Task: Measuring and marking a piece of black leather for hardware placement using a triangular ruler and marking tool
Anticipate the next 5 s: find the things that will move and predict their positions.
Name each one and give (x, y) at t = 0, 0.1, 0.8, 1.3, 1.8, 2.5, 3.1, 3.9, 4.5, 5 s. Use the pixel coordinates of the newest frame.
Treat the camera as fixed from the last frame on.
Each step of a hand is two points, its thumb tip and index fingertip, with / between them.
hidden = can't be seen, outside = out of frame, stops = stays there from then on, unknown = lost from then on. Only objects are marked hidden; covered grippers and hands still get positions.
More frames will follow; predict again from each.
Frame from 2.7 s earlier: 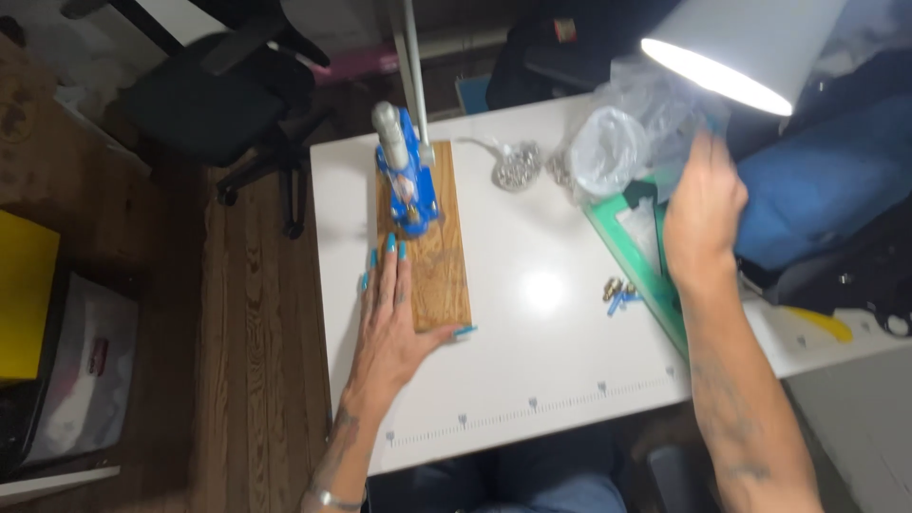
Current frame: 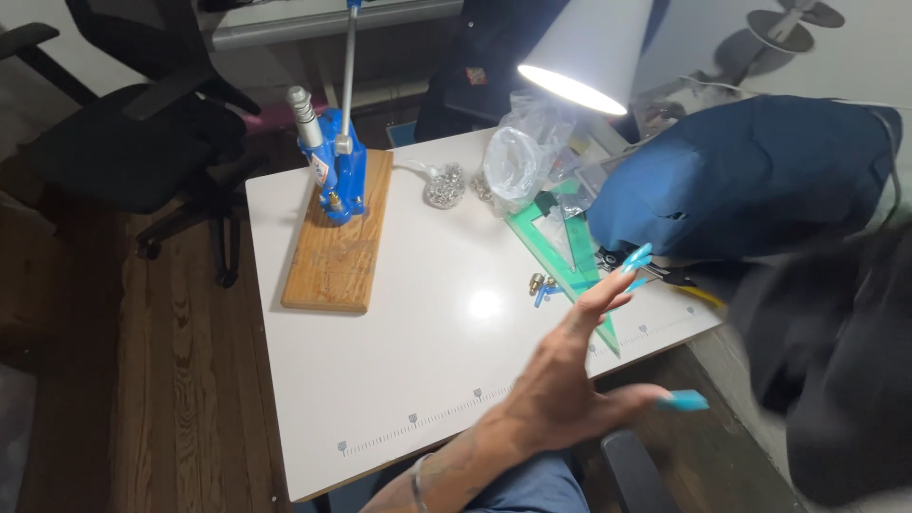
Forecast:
black garment with eyelets: hidden (828, 423) (400, 439) (373, 434) (465, 413) (422, 398) (549, 436) (544, 472) (437, 490) (511, 431)
left hand: (658, 398)/(626, 274) (695, 458)/(645, 267) (467, 424)/(434, 386) (421, 459)/(398, 453) (326, 417)/(296, 445) (346, 388)/(325, 429) outside/(506, 491) (415, 453)/(434, 453) (427, 425)/(434, 412) (384, 456)/(357, 457)

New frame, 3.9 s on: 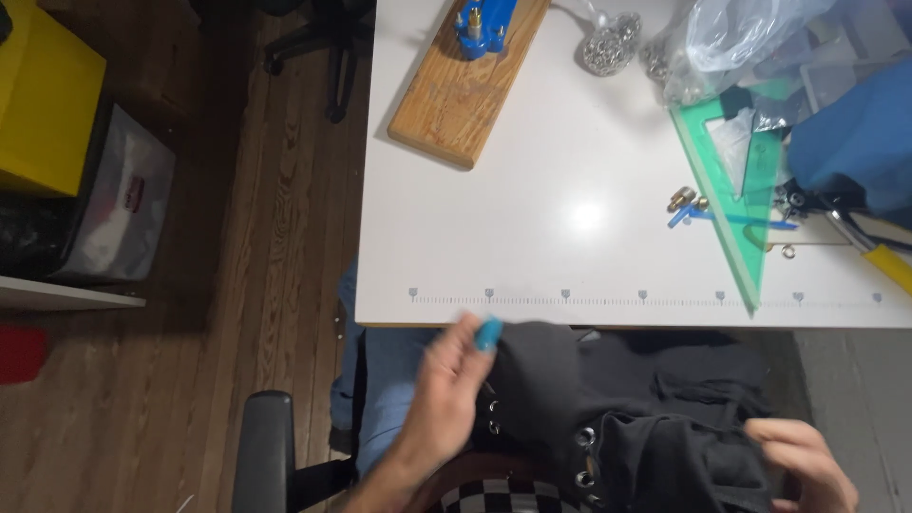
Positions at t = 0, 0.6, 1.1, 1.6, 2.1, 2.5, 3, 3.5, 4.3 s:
black garment with eyelets: (620, 413) (529, 388) (606, 361) (539, 350) (516, 358) (480, 380) (436, 431) (493, 433) (545, 386)
left hand: (494, 340)/(512, 348) (557, 312)/(563, 301) (468, 329)/(438, 319) (437, 259)/(453, 271) (421, 281)/(434, 305) (320, 302)/(336, 325) (326, 366)/(342, 391) (445, 301)/(480, 254) (576, 317)/(580, 329)
right hand: (775, 502)/(764, 458) (616, 375)/(636, 362) (843, 265)/(828, 255) (677, 334)/(646, 344) (646, 349)/(624, 352) (664, 359)/(658, 354) (505, 383)/(490, 374) (577, 328)/(552, 343) (655, 325)/(648, 290)

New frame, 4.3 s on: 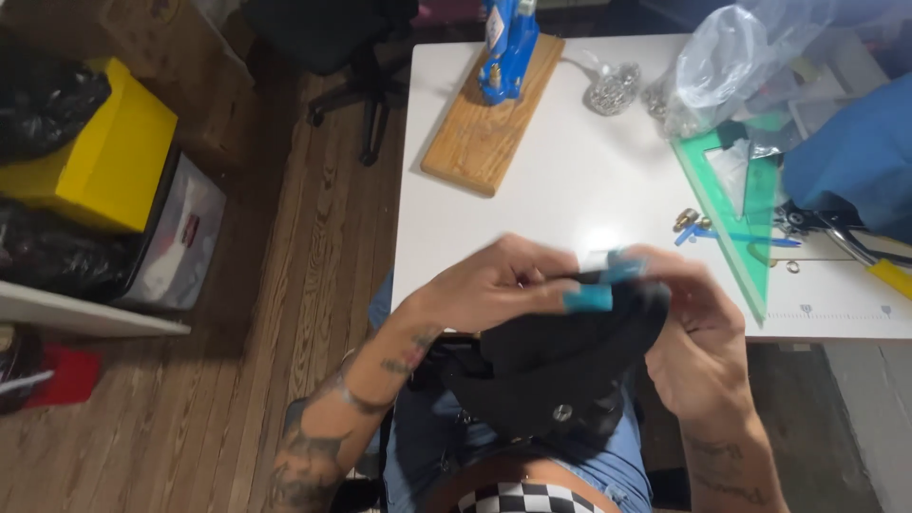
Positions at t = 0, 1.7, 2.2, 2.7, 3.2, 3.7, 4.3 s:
black garment with eyelets: (556, 356) (604, 386) (546, 313) (551, 283) (545, 276) (556, 265) (552, 268)
left hand: (577, 294)/(583, 308) (387, 326)/(369, 324) (412, 225)/(410, 239) (469, 250)/(468, 229) (464, 252)/(472, 224) (485, 253)/(493, 234) (517, 270)/(526, 251)
right hand: (645, 303)/(638, 274) (876, 314)/(863, 304) (698, 258)/(696, 279) (670, 248)/(692, 239) (646, 269)/(662, 236) (725, 282)/(730, 268) (776, 274)/(822, 251)

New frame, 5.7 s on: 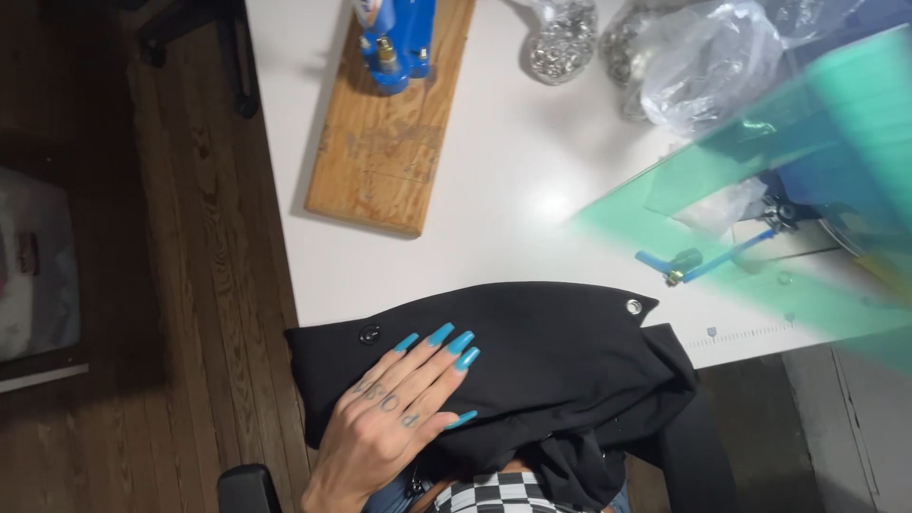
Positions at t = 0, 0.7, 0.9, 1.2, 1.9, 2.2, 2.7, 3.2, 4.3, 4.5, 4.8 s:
green triangular ruler: (741, 214) (580, 395) (591, 378) (580, 362) (563, 378) (563, 375) (566, 376) (565, 374) (564, 374) (563, 370) (561, 358)
bunch of brass dies: (681, 265) (681, 265) (681, 265) (681, 265) (659, 264) (658, 238) (739, 189) (745, 148) hidden hidden hidden
left hand: (455, 414)/(463, 367) (525, 424)/(516, 367) (526, 411)/(523, 356) (519, 372)/(501, 324) (493, 370)/(495, 345) (496, 366)/(495, 343) (498, 368)/(496, 345) (494, 365)/(495, 344) (494, 356)/(482, 327) (492, 354)/(475, 319) (491, 340)/(473, 309)
right hand: (837, 368)/(824, 373) (714, 324)/(712, 354) (721, 294)/(722, 298) (719, 285)/(735, 272) (652, 281)/(653, 250) (661, 239)/(671, 228) (727, 168)/(728, 164) (768, 113)/(751, 131) (765, 248)/(783, 242) (792, 285)/(812, 276) (814, 284)/(838, 276)

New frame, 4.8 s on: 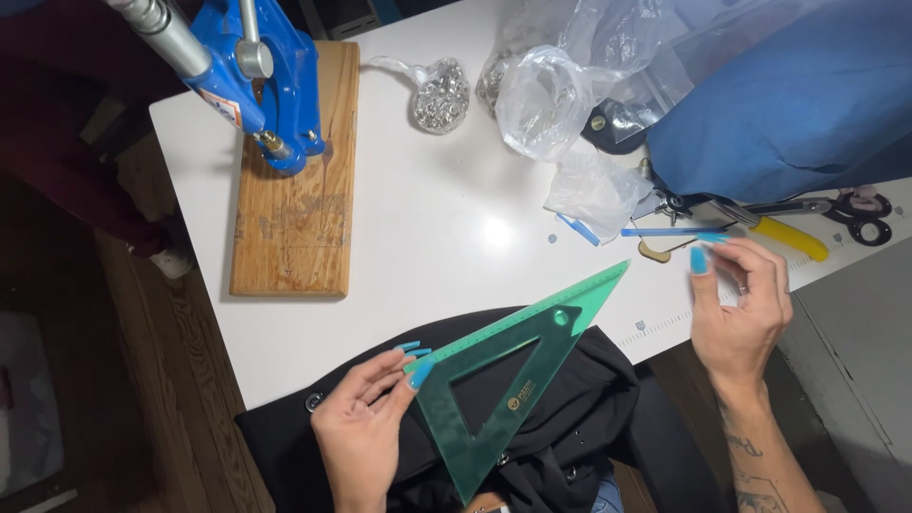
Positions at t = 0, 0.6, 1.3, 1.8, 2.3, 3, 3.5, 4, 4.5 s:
green triangular ruler: (496, 378) (473, 414) (468, 413) (467, 409) (467, 403) (481, 402) (470, 406) stops
blue ballpoint pen: (673, 231) (667, 255) (653, 239) stops
black scissors: (838, 209) (838, 209) (838, 209) (838, 209) (838, 209) (848, 198) (855, 190) (817, 194) (909, 184)
small whitish plastic bag: (596, 192) (596, 192) (596, 192) (596, 192) (596, 192) (596, 192) (596, 192) (578, 177) (596, 196)
left hand: (420, 376)/(401, 350) (396, 379)/(388, 358) (395, 384)/(378, 362) (401, 379)/(383, 362) (406, 377)/(388, 359) (478, 401)/(482, 370) (637, 382)/(680, 349) (602, 233)/(625, 208) (755, 281)/(773, 258)
right hand: (701, 259)/(719, 247) (714, 261)/(709, 236) (815, 253)/(829, 236) (741, 313)/(777, 300) (753, 246)/(779, 233) (823, 222)/(816, 198) (877, 205)/(890, 160) (837, 220)/(815, 183) outside

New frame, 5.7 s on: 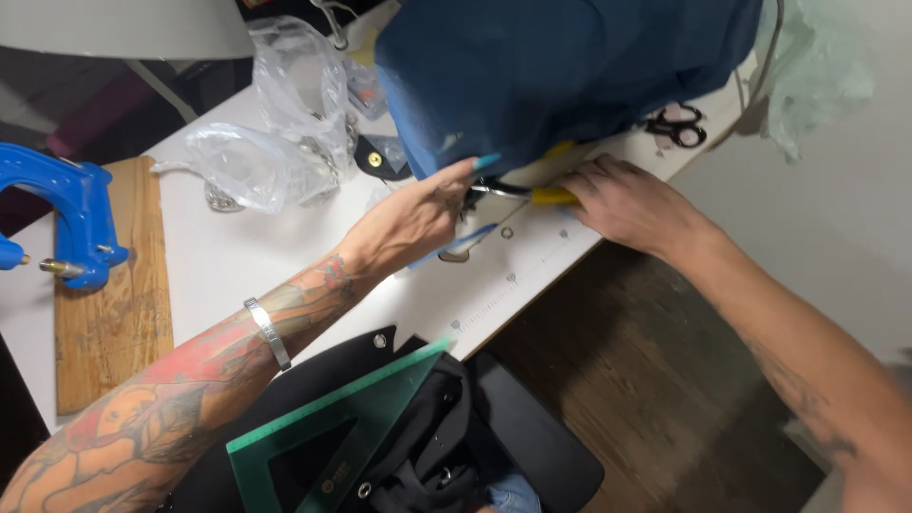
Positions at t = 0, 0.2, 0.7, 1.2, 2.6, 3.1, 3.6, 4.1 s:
yellow-handled punch pliers: (527, 192) (524, 184) (533, 129) (609, 107) (543, 185) stops
large clear plastic bag: (274, 140) (274, 140) (274, 140) (274, 140) (264, 125) (272, 139) (266, 138) (286, 118)
clear bag with dark and orange contents: hidden hidden hidden hidden (299, 109) (342, 91) (348, 106) (321, 110)
left hand: (430, 210)/(450, 193) (429, 214)/(445, 197) (414, 282)/(438, 254) (374, 264)/(395, 240) (223, 198)/(220, 116) (277, 203)/(260, 149) (276, 186)/(251, 144) (318, 141)/(307, 101)
right hand: (569, 205)/(566, 180) (564, 199)/(542, 167) (596, 103)/(580, 117) (661, 145)/(648, 126) (252, 164)/(255, 120) (372, 91)/(356, 70) (326, 36)/(343, 36) (308, 46)/(312, 44)

